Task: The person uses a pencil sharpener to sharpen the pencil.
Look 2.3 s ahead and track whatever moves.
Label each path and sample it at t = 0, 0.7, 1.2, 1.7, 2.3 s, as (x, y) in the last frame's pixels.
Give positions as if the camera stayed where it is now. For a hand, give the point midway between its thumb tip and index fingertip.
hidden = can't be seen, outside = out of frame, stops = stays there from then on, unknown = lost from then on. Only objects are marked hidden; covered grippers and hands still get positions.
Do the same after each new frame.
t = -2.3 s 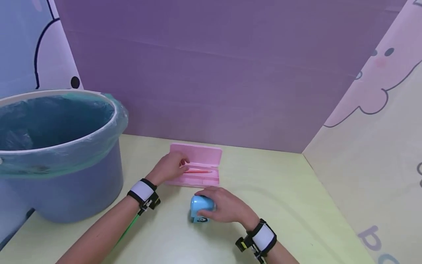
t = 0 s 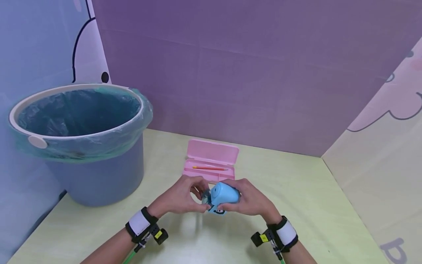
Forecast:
left hand: (208, 196) (207, 195) (202, 193) (198, 190) unknown

